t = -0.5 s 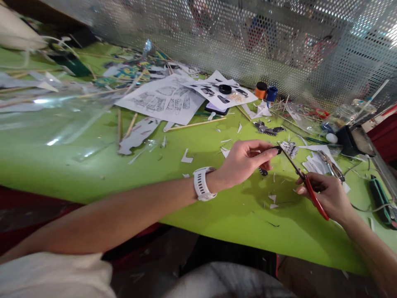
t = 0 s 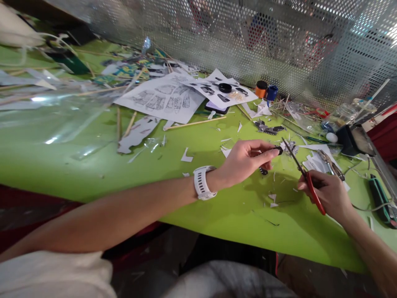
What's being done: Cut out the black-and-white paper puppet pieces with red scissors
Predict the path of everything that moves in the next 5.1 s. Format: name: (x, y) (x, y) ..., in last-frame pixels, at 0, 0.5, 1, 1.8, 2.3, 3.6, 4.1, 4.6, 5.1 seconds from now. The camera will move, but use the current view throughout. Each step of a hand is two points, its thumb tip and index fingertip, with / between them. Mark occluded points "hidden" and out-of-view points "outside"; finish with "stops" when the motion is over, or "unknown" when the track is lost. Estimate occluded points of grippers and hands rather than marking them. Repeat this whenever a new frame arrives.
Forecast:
red-handled scissors: (305, 173) (312, 170) (312, 171) (305, 173) (304, 174) (304, 177) stops
black V-shaped paper puppet piece: (278, 151) (270, 156) (273, 152) (276, 149) (278, 152) (268, 140) stops
left hand: (282, 156)/(278, 156) (276, 153)/(272, 152) (277, 156)/(273, 150) (279, 154)/(279, 148) (281, 158)/(281, 153) (277, 148)/(273, 145) (276, 149)/(274, 147) stops
right hand: (292, 182)/(300, 189) (303, 181)/(299, 178) (296, 178)/(301, 181) (291, 184)/(300, 187) (291, 184)/(303, 190) (292, 188)/(302, 191) (291, 190)/(301, 192) stops

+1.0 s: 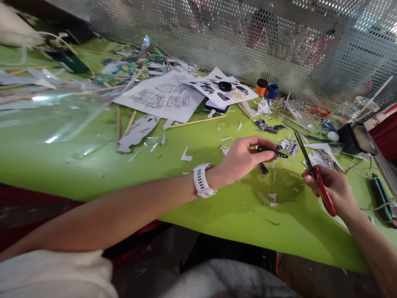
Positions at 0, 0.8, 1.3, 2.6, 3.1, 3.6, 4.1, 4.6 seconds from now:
red-handled scissors: (313, 170) (305, 172) (305, 172) (305, 176) stops
black V-shaped paper puppet piece: (273, 151) (276, 148) (278, 151) (269, 139) stops
left hand: (277, 155)/(274, 148) (279, 153)/(279, 146) (282, 157)/(282, 152) (277, 147)/(273, 144) (277, 148)/(275, 146) stops
right hand: (297, 177)/(301, 180) (291, 183)/(301, 186) (291, 183)/(303, 189) (292, 187)/(302, 190) (291, 189)/(302, 191) stops

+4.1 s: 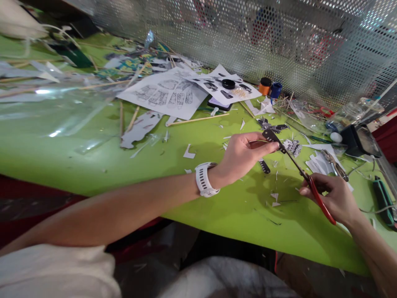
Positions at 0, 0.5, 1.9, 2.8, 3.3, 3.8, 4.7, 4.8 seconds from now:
red-handled scissors: (307, 178) (307, 178) (315, 171) (306, 177) (306, 178) (315, 173) (306, 175) (306, 174)
black V-shaped paper puppet piece: (273, 138) (273, 138) (274, 143) (282, 156) (282, 156) (281, 155) (271, 142) (272, 144)
left hand: (281, 146)/(277, 148) (282, 148)/(277, 149) (283, 154)/(279, 151) (286, 159)/(283, 162) (286, 159)/(282, 162) (287, 159)/(280, 155) (276, 147)/(275, 140) (276, 148)/(276, 141)
right hand: (294, 191)/(303, 192) (294, 191)/(303, 193) (300, 177)/(314, 189) (293, 189)/(304, 195) (294, 188)/(306, 195) (299, 179)/(313, 190) (293, 185)/(306, 192) (294, 185)/(305, 192)

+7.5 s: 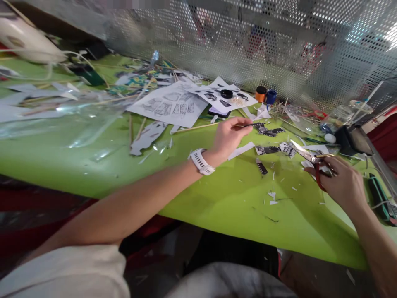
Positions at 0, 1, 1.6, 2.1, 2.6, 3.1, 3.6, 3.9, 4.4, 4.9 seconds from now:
red-handled scissors: (313, 159) (320, 156) (309, 161) (308, 162) (305, 167) (305, 168) (306, 167) (305, 168) stops
black V-shaped paper puppet piece: (256, 124) (265, 132) stops
left hand: (252, 130)/(254, 126) (255, 133)/(259, 128) (279, 157)/(280, 154) (278, 152)/(277, 153) (278, 169)/(285, 164) (276, 165)/(283, 163) (274, 163)/(278, 162) (276, 163)/(282, 162) (275, 165)/(280, 166) (273, 168)/(283, 171)
right hand: (307, 164)/(315, 167) (308, 159)/(326, 166) (304, 163)/(316, 168) (306, 165)/(314, 167) (310, 167)/(314, 169) (313, 166)/(316, 169) (312, 166)/(318, 169) (312, 167)/(316, 169) stops

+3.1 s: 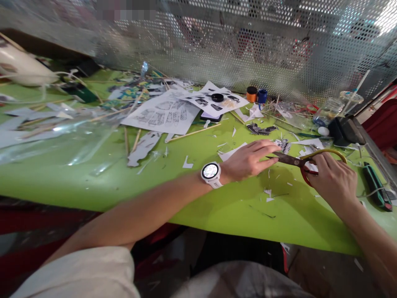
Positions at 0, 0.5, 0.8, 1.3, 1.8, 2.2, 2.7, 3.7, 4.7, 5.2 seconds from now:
red-handled scissors: (300, 162) (301, 161) (301, 162) (301, 163) (299, 164) (300, 162) (306, 157) (301, 150) (302, 154) (300, 161)
small black patterned paper puppet piece: (256, 167) (256, 167) (256, 167) (256, 167) (256, 167) (256, 167) (256, 167) (256, 165) (255, 164) (262, 145)
left hand: (271, 162)/(278, 160) (269, 160)/(273, 159) (271, 161)/(277, 159) (270, 162)/(275, 163) (269, 165)/(278, 167) (265, 161)/(275, 163) (259, 158)/(255, 151) (260, 169)/(257, 165) (258, 170)/(258, 165) (272, 145)/(265, 148)
right hand: (307, 160)/(311, 163) (307, 160)/(313, 162) (307, 161)/(312, 162) (308, 161)/(313, 163) (305, 162)/(310, 164) (306, 161)/(312, 164) (310, 161)/(317, 162) (302, 154)/(310, 153) (293, 157)/(310, 162) (288, 171)/(299, 171)

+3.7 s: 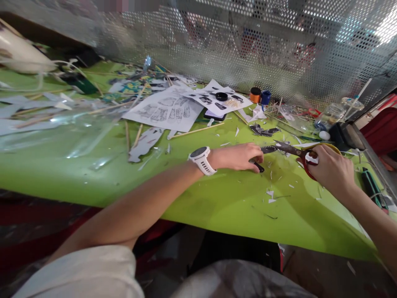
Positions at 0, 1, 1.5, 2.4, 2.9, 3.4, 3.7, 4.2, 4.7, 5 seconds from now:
red-handled scissors: (301, 153) (303, 157) (301, 164) (300, 167) stops
small black patterned paper puppet piece: (259, 166) (258, 165) (269, 146) (273, 146) (273, 146) (273, 147) (273, 146) (273, 147) (274, 141) (274, 140)
left hand: (261, 170)/(258, 166) (260, 171)/(259, 166) (275, 147)/(268, 149) (279, 151)/(268, 145) (279, 150)/(268, 144) (279, 151)/(268, 145) (279, 151)/(268, 145) (280, 151)/(268, 145) (275, 145)/(273, 143) (274, 144)/(276, 139)
right hand: (303, 157)/(310, 157) (294, 159)/(310, 165) (289, 173)/(299, 174) (286, 174)/(299, 181) (286, 175)/(298, 181) (286, 175)/(298, 182) (285, 175)/(300, 183) (286, 175)/(300, 182) stops

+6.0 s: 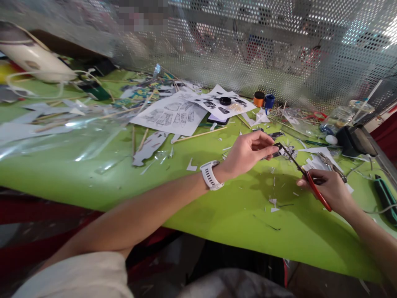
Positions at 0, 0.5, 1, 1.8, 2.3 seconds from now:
small black patterned paper puppet piece: (277, 147) (278, 147) (278, 146) (273, 143) (271, 139)
left hand: (281, 151)/(273, 148) (281, 151)/(273, 150) (281, 151)/(276, 149) (274, 148)/(275, 142) (275, 141)/(270, 137)

